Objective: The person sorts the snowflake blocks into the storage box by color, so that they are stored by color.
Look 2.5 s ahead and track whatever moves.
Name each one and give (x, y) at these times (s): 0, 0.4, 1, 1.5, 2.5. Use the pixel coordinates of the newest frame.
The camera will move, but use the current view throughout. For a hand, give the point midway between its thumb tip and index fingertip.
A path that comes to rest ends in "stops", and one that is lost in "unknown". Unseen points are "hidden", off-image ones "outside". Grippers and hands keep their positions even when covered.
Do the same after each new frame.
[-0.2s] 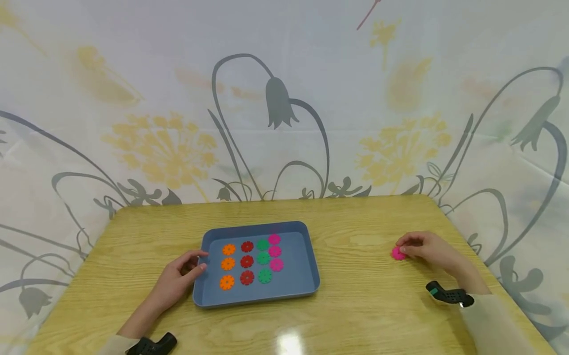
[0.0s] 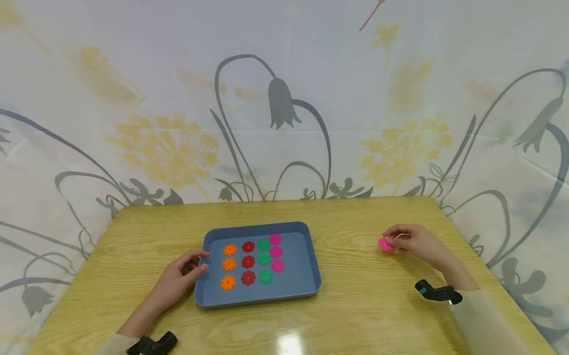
pink snowflake block: (386, 244) (347, 241) (296, 245) (279, 263) (283, 277)
right hand: (385, 238) (351, 236) (297, 240) (279, 256) unknown

